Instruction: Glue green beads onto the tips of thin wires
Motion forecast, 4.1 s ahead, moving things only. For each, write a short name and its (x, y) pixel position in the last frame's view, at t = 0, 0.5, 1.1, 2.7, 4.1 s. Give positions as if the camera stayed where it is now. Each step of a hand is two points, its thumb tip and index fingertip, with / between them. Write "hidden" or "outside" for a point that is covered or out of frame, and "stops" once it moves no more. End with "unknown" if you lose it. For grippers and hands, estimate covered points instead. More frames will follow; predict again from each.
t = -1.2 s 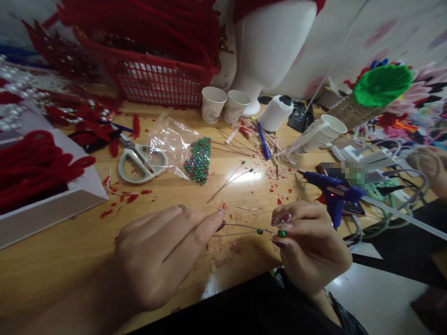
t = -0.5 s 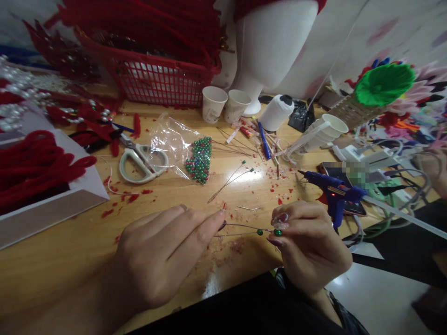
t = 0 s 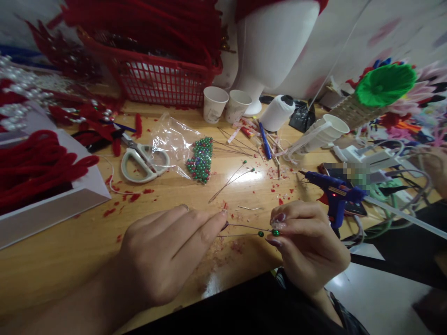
shiny green bead: (275, 232) (270, 231) (261, 219) (265, 216) (266, 222)
left hand: (207, 236)/(225, 218) (207, 235)/(225, 218) (204, 222)/(221, 211) (211, 220)/(230, 215) (194, 228)/(220, 210)
right hand: (269, 229)/(275, 229) (265, 229)/(271, 227) (413, 249)/(395, 252) (380, 265)/(397, 247) (269, 217)/(270, 218)

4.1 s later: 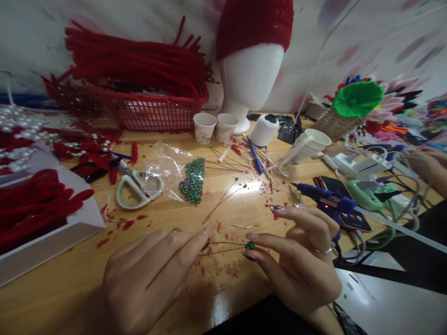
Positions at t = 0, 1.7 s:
shiny green bead: (251, 245) (239, 238)
left hand: (182, 255)/(207, 234) (182, 246)/(210, 236)

